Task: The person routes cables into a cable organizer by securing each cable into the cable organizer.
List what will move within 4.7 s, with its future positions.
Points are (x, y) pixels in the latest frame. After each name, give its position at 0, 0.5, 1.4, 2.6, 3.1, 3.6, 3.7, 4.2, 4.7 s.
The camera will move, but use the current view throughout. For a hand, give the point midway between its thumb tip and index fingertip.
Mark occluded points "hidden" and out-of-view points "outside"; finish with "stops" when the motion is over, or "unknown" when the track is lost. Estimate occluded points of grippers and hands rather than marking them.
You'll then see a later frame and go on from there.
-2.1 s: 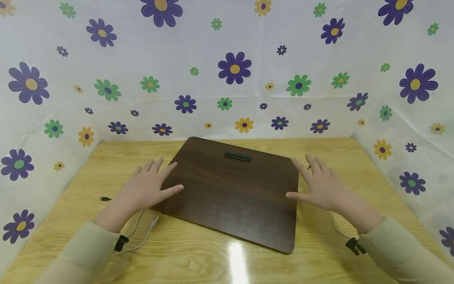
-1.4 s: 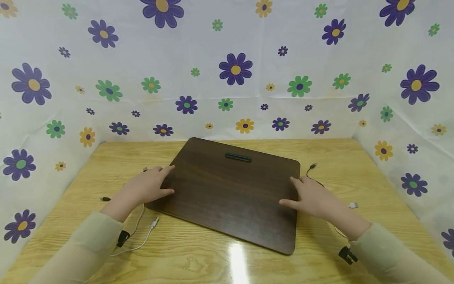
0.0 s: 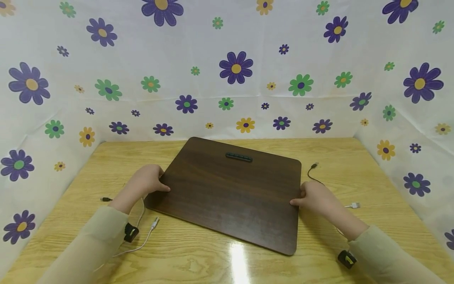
dark wooden board with cable organizer: (231, 189) (233, 188) (236, 185) stops
left hand: (163, 181) (163, 187) (163, 189) (167, 193) (166, 193) (166, 191) (165, 191) (160, 191) (157, 196)
right hand: (285, 198) (286, 189) (288, 177) (290, 171) (290, 171) (290, 171) (289, 169) (278, 166) (255, 169)

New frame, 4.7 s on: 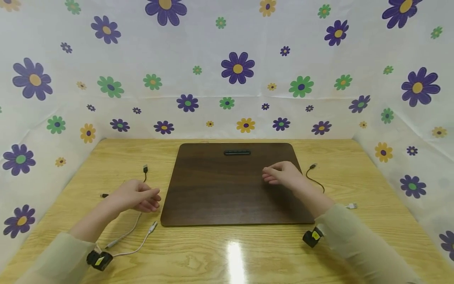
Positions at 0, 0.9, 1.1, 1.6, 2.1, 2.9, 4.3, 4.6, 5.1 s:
short white USB cable: (127, 254) (127, 254) (127, 254) (127, 254) (127, 254) (127, 254) (140, 258) (145, 258) (153, 252)
left hand: (157, 193) (144, 206) (143, 210) (132, 221) (129, 228) (129, 238) (136, 252) (142, 250) (147, 248)
right hand: (255, 169) (218, 186) (211, 191) (193, 205) (180, 220) (162, 234) (150, 228) (155, 227) (154, 231)

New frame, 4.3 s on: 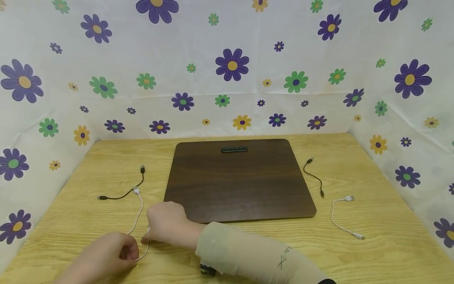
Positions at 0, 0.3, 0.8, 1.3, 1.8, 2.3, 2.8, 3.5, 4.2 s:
short white USB cable: (139, 259) (144, 257) (150, 252) (154, 247) (158, 238) (157, 232) (167, 220) (181, 202) (193, 191)
left hand: (135, 253) (142, 251) (146, 249) (150, 246) (154, 239) (158, 230) (168, 219) (179, 203) (190, 193)
right hand: (149, 229) (153, 227) (152, 232) (151, 228) (154, 215) (164, 201) (174, 191) (189, 177) (199, 168)

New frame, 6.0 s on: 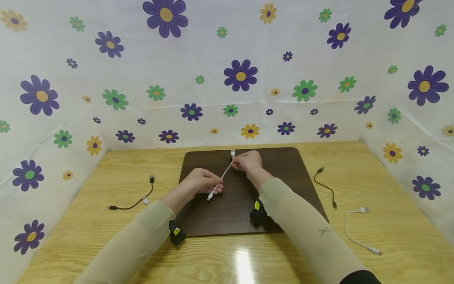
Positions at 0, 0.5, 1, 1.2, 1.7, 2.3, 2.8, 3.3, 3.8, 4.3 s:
left hand: (216, 180) (217, 179) (217, 177) (217, 177) (218, 176) (218, 176) (218, 177) (218, 178) (213, 178) (207, 176)

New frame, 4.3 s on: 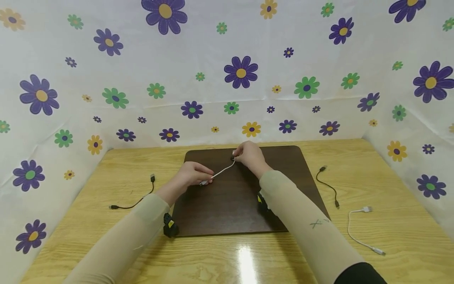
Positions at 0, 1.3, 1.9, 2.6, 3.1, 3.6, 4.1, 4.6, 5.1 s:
short white USB cable: (223, 170) (222, 181) (235, 176) stops
left hand: (207, 174) (191, 170) (182, 172) (171, 177) (164, 180) (158, 182) (149, 192) (142, 200) (134, 211)
right hand: (227, 157) (226, 154) (221, 157) (212, 162) (204, 168) (196, 176) (183, 185) (172, 195) (161, 204)

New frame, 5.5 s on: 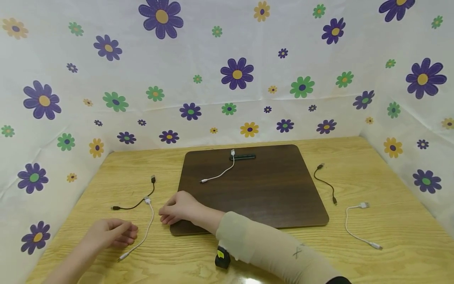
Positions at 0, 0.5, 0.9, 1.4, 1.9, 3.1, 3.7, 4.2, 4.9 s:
short white USB cable: (147, 232) (147, 232) (147, 233) (153, 233) (153, 236) (153, 232) (159, 229) (164, 227) (172, 219)
left hand: (134, 221) (142, 230) (144, 236) (148, 238) (148, 243) (150, 239) (156, 236) (162, 232) (169, 227)
right hand: (157, 209) (151, 211) (152, 212) (153, 210) (155, 212) (150, 205) (158, 200) (166, 196) (176, 190)

